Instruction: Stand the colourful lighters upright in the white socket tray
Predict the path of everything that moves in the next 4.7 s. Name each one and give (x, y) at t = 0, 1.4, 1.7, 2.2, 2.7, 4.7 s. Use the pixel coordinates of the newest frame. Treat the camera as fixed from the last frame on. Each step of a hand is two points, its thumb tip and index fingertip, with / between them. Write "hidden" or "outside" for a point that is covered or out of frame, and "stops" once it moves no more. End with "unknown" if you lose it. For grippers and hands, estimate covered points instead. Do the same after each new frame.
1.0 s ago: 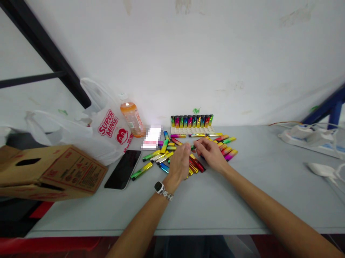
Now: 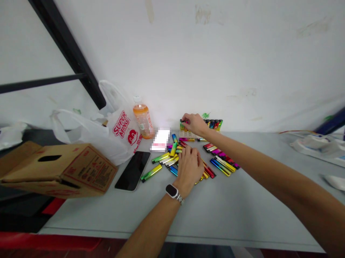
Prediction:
red and gold lighter: hidden hidden hidden (223, 145) (219, 143) (216, 136)
left hand: (198, 157)/(199, 157) (212, 170)/(211, 164) (212, 163)/(211, 159) (214, 149)/(217, 142) (216, 146)/(213, 150) unknown
right hand: (184, 124)/(182, 121) (212, 132)/(209, 129) (220, 139)/(218, 138) (226, 136)/(223, 139) (217, 140)/(211, 143) (212, 135)/(210, 133)

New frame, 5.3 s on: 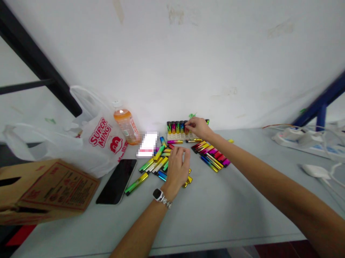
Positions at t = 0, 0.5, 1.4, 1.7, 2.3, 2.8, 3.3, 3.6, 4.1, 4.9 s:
blue and gold lighter: hidden hidden (183, 150) (192, 151) (187, 155) (186, 154) (187, 155) (186, 155) (195, 152) (193, 128)
left hand: (188, 150)/(191, 155) (188, 151)/(192, 156) (189, 146)/(187, 144) unknown
right hand: (187, 127)/(185, 127) (193, 137)/(188, 128) (189, 150)/(186, 147) (195, 154)/(191, 145) (198, 160)/(193, 155) (198, 162)/(192, 158) (197, 161)/(193, 159) (197, 161)/(191, 158) (192, 153)/(199, 160) (194, 127)/(192, 126)

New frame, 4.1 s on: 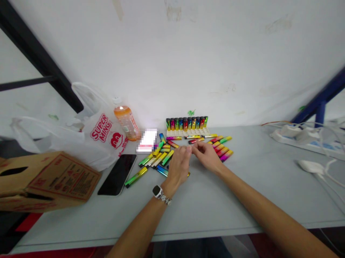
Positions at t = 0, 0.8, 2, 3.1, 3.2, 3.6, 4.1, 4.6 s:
blue and gold lighter: (191, 147) (191, 124) (195, 124) stops
green and gold lighter: (226, 140) hidden hidden (212, 142) (210, 142) (202, 133) (204, 143) (205, 144)
left hand: (188, 147)/(192, 157) (193, 149)/(191, 146) (223, 161)/(215, 145) (203, 153)/(199, 148) (203, 152)/(199, 148) (196, 145)/(196, 145) (197, 146)/(198, 151) (199, 146)/(198, 151)
right hand: (188, 147)/(195, 154) (192, 124)/(190, 122) (213, 141)/(210, 137) (213, 146)/(209, 142) (211, 145)/(208, 142) (196, 136)/(197, 139) (199, 142)/(196, 150) (199, 141)/(198, 151)

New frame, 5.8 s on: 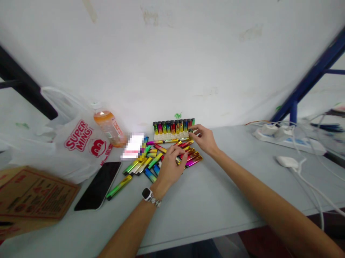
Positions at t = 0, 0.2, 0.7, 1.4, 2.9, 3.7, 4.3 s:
green and gold lighter: (192, 131) (187, 127) (182, 127) stops
left hand: (186, 154)/(187, 156) (187, 155)/(188, 158) (187, 155)/(187, 158) (182, 153)/(183, 156) (179, 149)/(178, 161) (179, 149)/(177, 162) (178, 150)/(178, 159)
right hand: (189, 133)/(189, 129) (186, 129)/(186, 126) (184, 125)/(184, 126) (188, 135)/(181, 127) (186, 155)/(181, 152) (185, 158)/(182, 158) (182, 156)/(180, 157)

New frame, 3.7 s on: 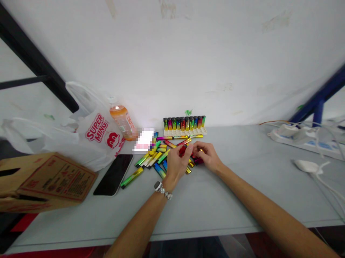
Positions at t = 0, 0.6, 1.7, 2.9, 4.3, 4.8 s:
red and gold lighter: (183, 150) (183, 149) (178, 125) stops
left hand: (191, 145)/(188, 157) (190, 146)/(188, 154) (179, 150)/(179, 152) (179, 151)/(179, 153) (184, 150)/(182, 155) (184, 151)/(182, 155)
right hand: (196, 154)/(193, 154) (193, 152)/(191, 153) (177, 124)/(176, 124) (177, 140)/(177, 137) (199, 133)/(196, 149) (186, 139)/(193, 144)

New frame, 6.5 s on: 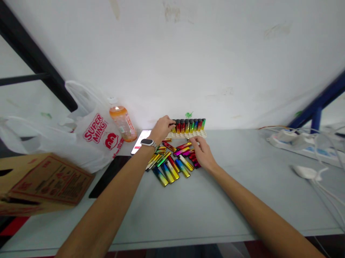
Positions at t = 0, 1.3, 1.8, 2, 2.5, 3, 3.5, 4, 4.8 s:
red and gold lighter: (183, 145) (183, 145) (183, 141) (185, 137) (208, 146) (207, 148) (207, 149) (204, 148) (199, 128)
left hand: (175, 126)/(177, 125) (172, 131)/(176, 124) (175, 145)/(179, 144) (175, 147)/(180, 146) (182, 150)/(186, 151) (183, 151)/(188, 152) (184, 153)/(188, 153) (185, 153)/(188, 154) (187, 155)/(187, 154)
right hand: (192, 139)/(189, 143) (190, 146)/(186, 146) (188, 148)/(185, 144) (185, 142)/(186, 140) (196, 141)/(202, 154) (196, 143)/(199, 155) (195, 143)/(200, 156) (194, 143)/(195, 152) (200, 128)/(199, 125)

